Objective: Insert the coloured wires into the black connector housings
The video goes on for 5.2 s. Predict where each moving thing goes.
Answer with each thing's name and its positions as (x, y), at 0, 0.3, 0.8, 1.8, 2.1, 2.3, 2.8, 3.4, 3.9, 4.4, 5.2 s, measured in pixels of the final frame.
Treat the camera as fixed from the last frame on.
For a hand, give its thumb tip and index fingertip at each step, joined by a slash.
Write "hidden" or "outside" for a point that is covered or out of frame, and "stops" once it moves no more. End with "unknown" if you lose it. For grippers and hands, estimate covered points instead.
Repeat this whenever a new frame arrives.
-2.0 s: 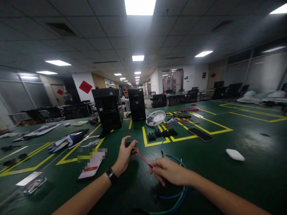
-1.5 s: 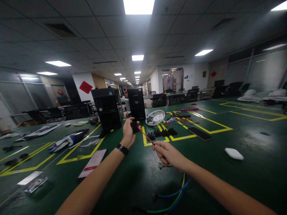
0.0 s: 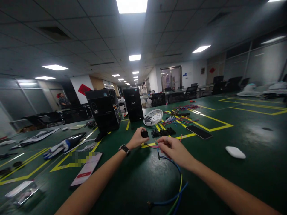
black connector housing: (144, 134) (150, 147) (150, 151) (149, 150) (149, 150) (150, 151) (150, 151) (148, 154) (138, 131) (147, 133) hidden
yellow wire: (158, 144) (158, 145) (153, 150) (156, 150) (156, 150) (156, 151) (155, 151) (154, 152) (162, 145) (172, 148) (172, 148)
blue wire: (173, 199) (173, 199) (173, 199) (173, 199) (173, 199) (173, 199) (173, 199) (173, 199) (173, 199) (173, 199) (159, 149)
left hand: (150, 139)/(147, 132) (156, 151)/(152, 139) (154, 151)/(152, 141) (154, 153)/(147, 139) (154, 153)/(146, 139) (155, 154)/(150, 141) (155, 154)/(151, 141) (146, 147)/(150, 145) (133, 129)/(138, 127) (146, 127)/(147, 131) (157, 137)/(155, 130)
right hand: (158, 144)/(156, 144) (158, 146)/(155, 140) (158, 149)/(153, 146) (158, 150)/(153, 147) (158, 150)/(153, 146) (159, 150)/(153, 147) (159, 150)/(153, 147) (156, 152)/(153, 158) (161, 143)/(158, 144) (159, 182)/(153, 175) (161, 150)/(158, 151)

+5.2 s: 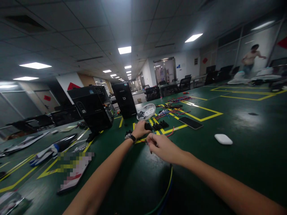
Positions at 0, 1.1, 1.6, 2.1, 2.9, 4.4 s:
black connector housing: (148, 127) (138, 145) (138, 147) (138, 130) (149, 126) (146, 129)
black connector housing: (157, 127) (157, 127) (157, 127) (157, 127) (157, 127) (142, 144)
blue wire: (150, 143) (148, 146) (145, 149) (147, 139) (160, 147) (160, 147)
blue wire: (160, 155) (160, 155) (160, 155) (160, 155) (160, 155) (154, 148)
left hand: (150, 131)/(148, 124) (148, 150)/(142, 139) (142, 145)/(141, 140) (130, 125)/(134, 124) (148, 119)/(150, 121) (146, 146)/(143, 133)
right hand: (151, 145)/(148, 145) (150, 142)/(144, 139) (148, 148)/(142, 146) (153, 135)/(148, 134) (148, 204)/(145, 189) (151, 138)/(149, 138)

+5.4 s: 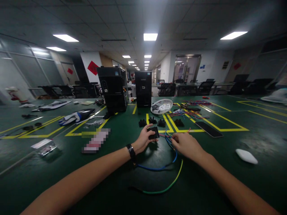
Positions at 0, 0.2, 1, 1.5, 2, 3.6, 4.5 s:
black connector housing: (153, 133) (153, 132) (154, 131) (154, 132) (156, 132) (169, 119) hidden
green wire: (167, 189) (167, 189) (167, 189) (167, 189) (167, 189) hidden (175, 152)
blue wire: (161, 168) (158, 172) (164, 136) (164, 135) (165, 135) (169, 152) (169, 152)
left hand: (155, 132)/(153, 124) (154, 131)/(154, 125) (154, 132)/(154, 124) (156, 133)/(156, 124) (159, 135)/(159, 125) (170, 110)/(172, 115) (183, 127)/(183, 119)
right hand: (172, 139)/(173, 142) (166, 141)/(166, 141) (169, 137)/(162, 131) (169, 138)/(162, 129) (168, 139)/(161, 130) (152, 175)/(149, 162) (157, 183)/(155, 173)

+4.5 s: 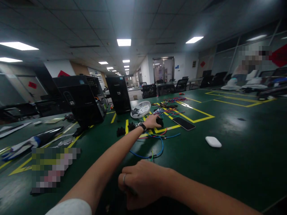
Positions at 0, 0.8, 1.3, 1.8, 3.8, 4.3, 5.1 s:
black connector housing: (159, 122) (123, 145) (126, 147) (126, 147) hidden (141, 116) (160, 126)
red wire: (157, 134) (157, 134) (157, 134) (157, 134) (157, 134) (157, 134) (165, 151)
green wire: (152, 155) (137, 137) (138, 140) (161, 148) (174, 135) (177, 144) (170, 149)
blue wire: (171, 136) (171, 136) (171, 136) (171, 136) (171, 136) (171, 136) (164, 146)
blue wire: (152, 157) (152, 157) (152, 157) (152, 157) (152, 157) (152, 157) (130, 162)
left hand: (160, 126)/(159, 119) (130, 149)/(126, 136) (131, 154)/(128, 138) (131, 153)/(128, 137) unknown
right hand: (127, 203)/(125, 191) (141, 138)/(137, 137) (140, 141)/(136, 139) (138, 146)/(130, 138) (150, 129)/(148, 128) (144, 151)/(145, 136) (139, 164)/(134, 161)

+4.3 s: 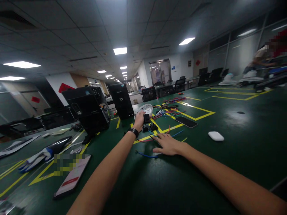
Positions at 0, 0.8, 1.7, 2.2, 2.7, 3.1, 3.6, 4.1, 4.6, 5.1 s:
black connector housing: (127, 135) (127, 135) (133, 137) (123, 143) (128, 146) (129, 149) (128, 148) (128, 150) (129, 148) (128, 146)
black connector housing: (146, 118) (164, 126) stops
red wire: (148, 141) (173, 147) (129, 182) stops
yellow wire: hidden (173, 149) (151, 163) (135, 173) stops
green wire: (183, 141) (176, 146) (162, 145) stops
blue wire: (177, 134) (171, 144) (166, 152) (144, 140) (148, 130) (158, 118) (147, 143) (142, 149) (136, 156) (136, 156)
blue wire: (149, 156) (141, 161) (140, 179) stops
blue wire: hidden (169, 146) (145, 165) stops
left hand: (144, 110)/(147, 111) (158, 117)/(158, 116) (136, 142)/(135, 131) (128, 146)/(124, 136) (132, 152)/(128, 138) (133, 155)/(131, 142) (133, 157)/(130, 141) (132, 158)/(129, 139) (133, 155)/(131, 142) (128, 153)/(130, 138)
right hand: (153, 151)/(152, 136) (149, 163)/(145, 160) (150, 189)/(149, 186) (147, 149)/(146, 150) (150, 138)/(144, 135) (157, 132)/(152, 122) (147, 147)/(143, 143) (141, 154)/(138, 147) (137, 161)/(130, 153) (137, 160)/(131, 153)

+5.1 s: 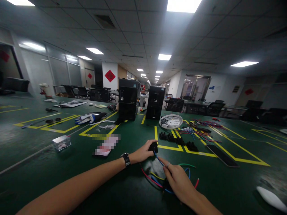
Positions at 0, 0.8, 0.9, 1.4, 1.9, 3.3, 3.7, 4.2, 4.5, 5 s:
black connector housing: (153, 148) (155, 149) (155, 149) (156, 147) (153, 147) (147, 133) (147, 134) stops
black connector housing: (163, 136) (163, 136) (163, 136) (163, 136) (163, 136) (163, 136) (163, 136) (162, 135) (164, 146) (165, 146)
green wire: (185, 165) (185, 165) (185, 165) (185, 165) (185, 165) (185, 165) (161, 179) (200, 198) (203, 214) (197, 205)
blue wire: (161, 161) (161, 160) (161, 161) (164, 160) (170, 157) (194, 160) (181, 158) stops
left hand: (153, 154)/(159, 141) (153, 150)/(159, 143) (155, 149)/(159, 143) (155, 146)/(158, 141) (155, 143)/(154, 138) (146, 126)/(148, 127) (161, 132)/(158, 127) (167, 141)/(163, 132) (172, 153)/(163, 141) (170, 153)/(167, 141)
right hand: (164, 166)/(158, 157) (166, 166)/(159, 157) (166, 166)/(158, 157) (166, 168)/(159, 156) (172, 166)/(164, 154) (170, 162)/(165, 154) (169, 176)/(166, 179) (188, 148)/(185, 149) (181, 153)/(175, 146) (179, 156)/(172, 146)

